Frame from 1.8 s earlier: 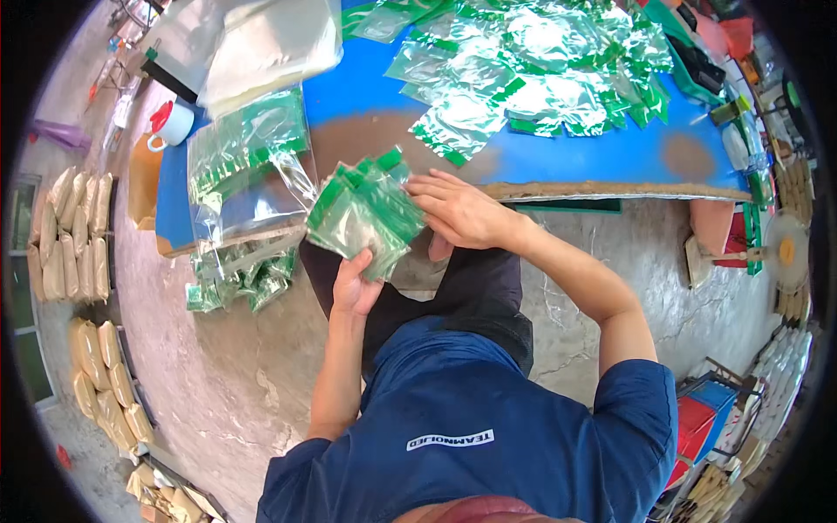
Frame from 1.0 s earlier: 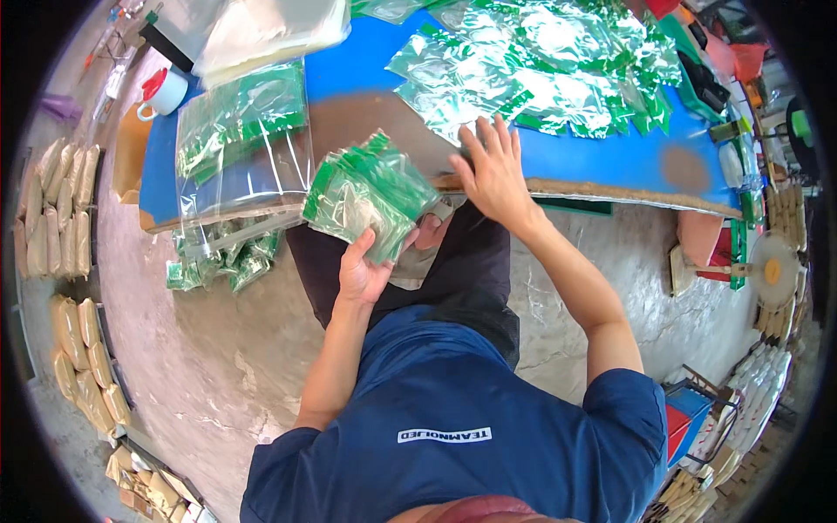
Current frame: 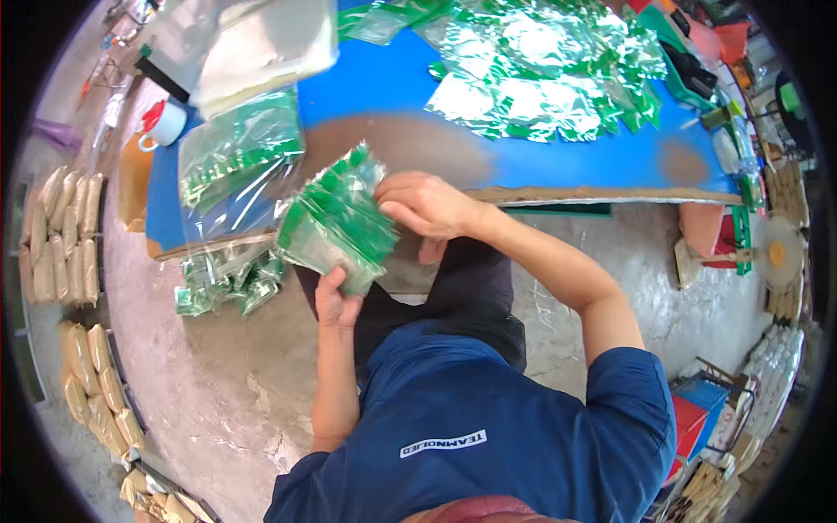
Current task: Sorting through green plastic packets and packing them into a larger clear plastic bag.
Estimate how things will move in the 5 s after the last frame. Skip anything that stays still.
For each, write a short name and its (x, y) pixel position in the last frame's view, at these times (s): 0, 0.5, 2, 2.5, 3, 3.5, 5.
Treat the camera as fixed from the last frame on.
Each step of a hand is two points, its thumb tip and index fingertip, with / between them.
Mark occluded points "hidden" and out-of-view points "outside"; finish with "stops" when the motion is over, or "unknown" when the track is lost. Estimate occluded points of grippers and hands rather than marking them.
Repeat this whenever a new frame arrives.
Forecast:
stack of green packets: (337, 220) (362, 217) (368, 195) (379, 123) (383, 127) (370, 175) (421, 134)
left hand: (341, 270)/(341, 238) (354, 269)/(358, 240) (369, 242)/(363, 197) (390, 160)/(354, 97) (398, 176)/(359, 104) (362, 223)/(370, 167) (211, 218)/(203, 212)
right hand: (388, 202)/(382, 187) (402, 188)/(406, 190) (425, 215)/(437, 149) (390, 177)/(409, 104) (400, 175)/(414, 110) (437, 147)/(414, 158) (421, 171)/(478, 109)

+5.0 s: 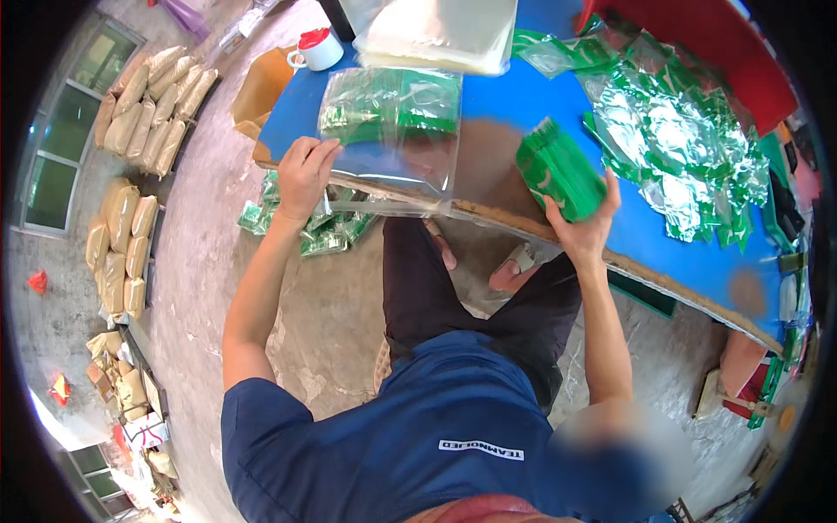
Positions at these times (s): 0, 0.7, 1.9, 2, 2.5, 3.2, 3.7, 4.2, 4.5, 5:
stack of green packets: (561, 170) (474, 145) hidden hidden hidden hidden hidden hidden hidden hidden
large clear bag with green packets: (390, 133) (419, 137) (481, 148) (484, 149) (494, 153) (537, 176) (515, 171) (500, 178) (501, 178) (517, 179)
thin adhesive backing strip: hidden hidden hidden hidden hidden hidden hidden (513, 263) (506, 260) (665, 360)
left hand: (337, 151)/(334, 142) (462, 159)/(460, 158) (443, 153)/(440, 109) (445, 163)/(436, 107) (460, 160)/(457, 104) (531, 162)/(558, 126) (466, 261)/(448, 237) (418, 260)/(409, 250) (386, 208)/(386, 192) (497, 162)/(474, 107)
right hand: (546, 201)/(616, 170) (472, 139)/(475, 131) (501, 126)/(536, 124) (509, 145)/(540, 129) (497, 186)/(538, 148) (480, 232)/(481, 220) (472, 221)/(468, 204) (438, 263)/(435, 252) (442, 273)/(446, 267) (663, 386)/(660, 388)

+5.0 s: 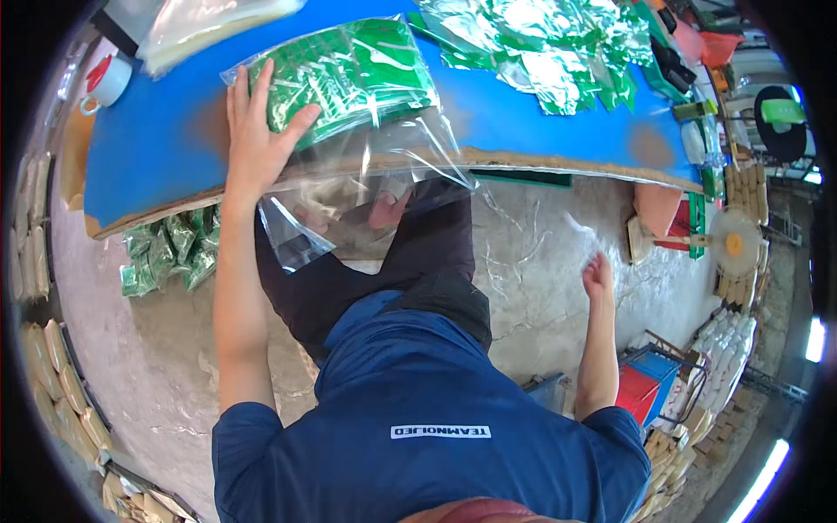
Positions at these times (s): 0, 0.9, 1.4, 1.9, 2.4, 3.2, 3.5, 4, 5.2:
large clear bag with green packets: (347, 118) (333, 130) (314, 61) (309, 61) (318, 130) (323, 141) (331, 133) (324, 151) (165, 260)
left hand: (314, 110)/(270, 63) (263, 221)/(269, 214) (134, 41)/(146, 38) (142, 67)/(158, 65) (195, 167)/(210, 185) (179, 186)/(183, 198) (256, 123)/(230, 101) (282, 142)/(212, 132) (147, 293)/(164, 286)
right hand: (591, 254)/(589, 257) (452, 148)/(448, 139) outside outside (431, 102)/(423, 127) (423, 119)/(421, 119) (426, 115)/(429, 111) (359, 97)/(409, 54) (336, 231)/(327, 199)

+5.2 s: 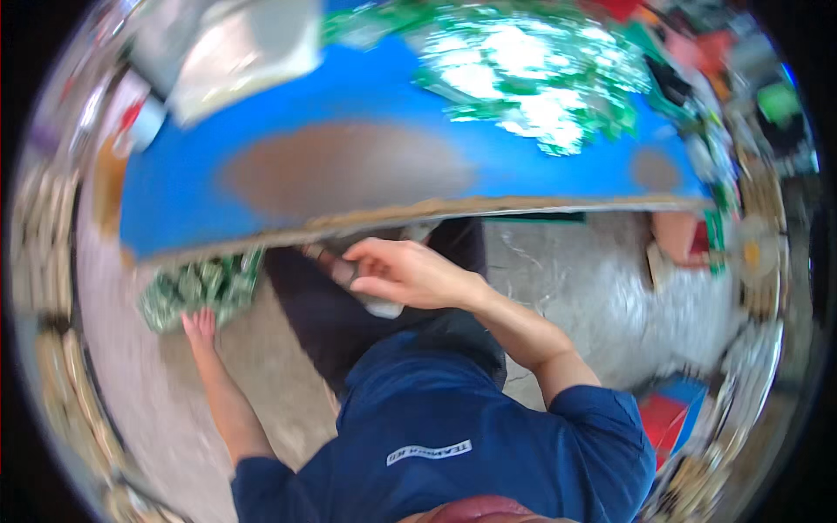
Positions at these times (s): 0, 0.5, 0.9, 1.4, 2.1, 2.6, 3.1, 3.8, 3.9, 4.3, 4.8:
stack of green packets: hidden hidden hidden hidden hidden (300, 228) (308, 232) (306, 253) (310, 248) (290, 251) (334, 241)
pile of loose green packets: (534, 72) (539, 69) (519, 62) (526, 65) (529, 108) stops
green plastic packet: hidden hidden hidden hidden hidden hidden hidden (288, 174) (288, 174) (300, 190) hidden
left hand: (164, 324)/(181, 319) (280, 303)/(289, 299) (382, 28)/(367, 2) (412, 57)/(372, 34) (340, 245)/(342, 255) (326, 256)/(321, 245) (324, 260)/(307, 237) (322, 284)/(316, 259) (325, 282)/(319, 252) (303, 269)/(307, 252) (344, 271)/(341, 246)
right hand: (359, 283)/(349, 252) (494, 70)/(533, 46) (455, 91)/(493, 55) (472, 110)/(489, 72) (378, 211)/(398, 151) (381, 221)/(369, 182) (378, 192)/(395, 149) (362, 230)/(343, 202) (368, 204)/(361, 186) (327, 199)/(316, 183) (498, 187)/(499, 163)

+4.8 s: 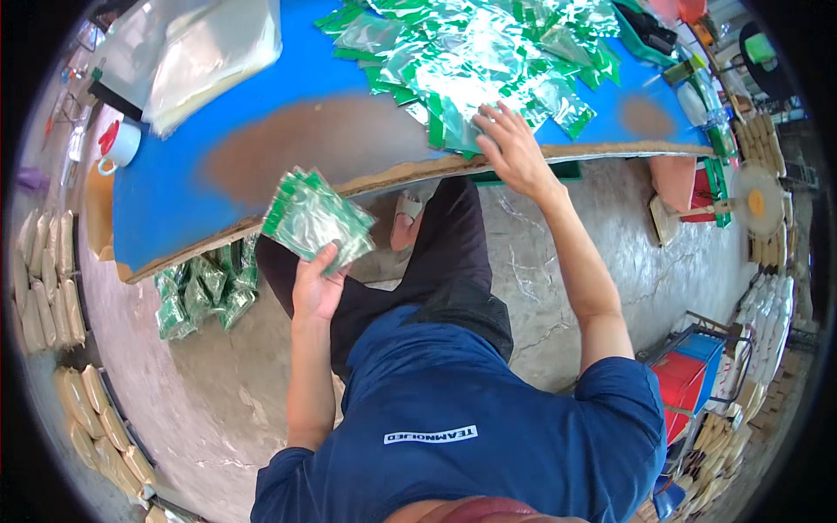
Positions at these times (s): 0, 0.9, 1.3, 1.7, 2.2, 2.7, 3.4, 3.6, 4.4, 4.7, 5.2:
stack of green packets: (316, 220) (334, 195) (334, 217) (331, 200) (316, 208) (315, 218) (313, 206) (327, 200) (288, 260) (293, 227) (303, 213)
green plastic packet: hidden hidden (398, 159) (378, 159) (372, 143) (355, 130) hidden hidden hidden hidden hidden
green plastic packet: hidden hidden hidden hidden hidden hidden hidden hidden (369, 144) (369, 144) (326, 187)
left hand: (329, 247)/(325, 224) (344, 226)/(345, 205) (339, 246)/(345, 223) (341, 226)/(349, 202) (327, 230)/(330, 211) (331, 243)/(338, 216) (326, 232)/(329, 214) (330, 236)/(333, 215) (303, 297)/(306, 250) (301, 272)/(296, 236) (312, 256)/(309, 223)
right hand: (470, 141)/(468, 117) (418, 152)/(442, 115) (404, 197)/(399, 161) (406, 205)/(387, 189) (396, 185)/(395, 144) (394, 174)/(388, 169) (386, 158)/(382, 139) (375, 139)/(384, 109) (350, 197)/(338, 175) (332, 214)/(340, 181) (320, 156)/(331, 154)

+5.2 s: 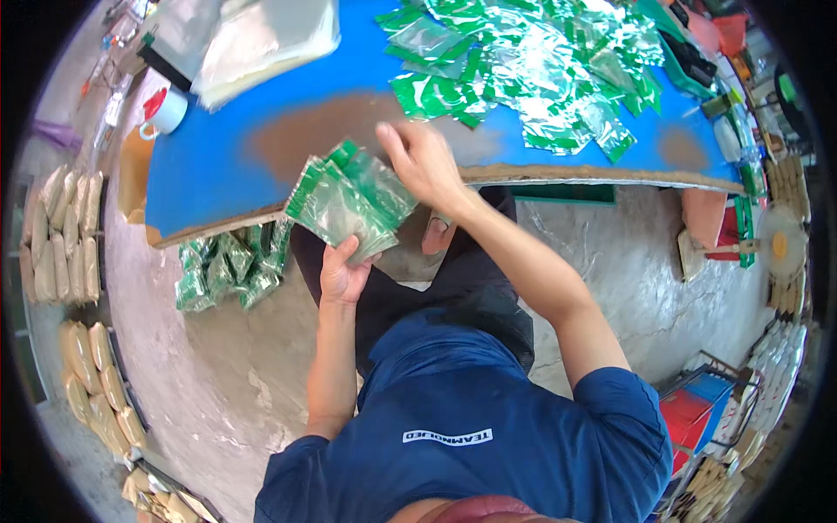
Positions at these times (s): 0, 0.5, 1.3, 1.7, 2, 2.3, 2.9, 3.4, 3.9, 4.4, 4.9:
stack of green packets: (348, 200) (324, 227) (337, 199) (325, 221) (340, 212) (324, 225) (305, 227) (339, 202) (355, 200) (363, 190) (359, 196)
green plastic packet: (429, 95) (374, 143) hidden hidden hidden hidden hidden hidden hidden hidden hidden
green plastic packet: hidden hidden hidden (360, 82) (360, 82) (357, 121) (353, 141) hidden hidden hidden hidden
left hand: (352, 243)/(352, 212) (329, 258)/(348, 215) (344, 240)/(341, 213) (330, 261)/(329, 231) (345, 253)/(344, 222) (327, 268)/(331, 233) (309, 280)/(315, 242) (339, 246)/(344, 217) (347, 245)/(352, 217) stops
right hand: (375, 147)/(385, 147) (398, 167)/(397, 153) (379, 60)/(393, 62) (425, 110)/(421, 96) (411, 197)/(379, 186) (374, 178)/(382, 136) (378, 181)/(351, 143) (404, 137)/(412, 115) (479, 87)/(499, 75) (489, 51)/(516, 44) (469, 90)/(481, 75)

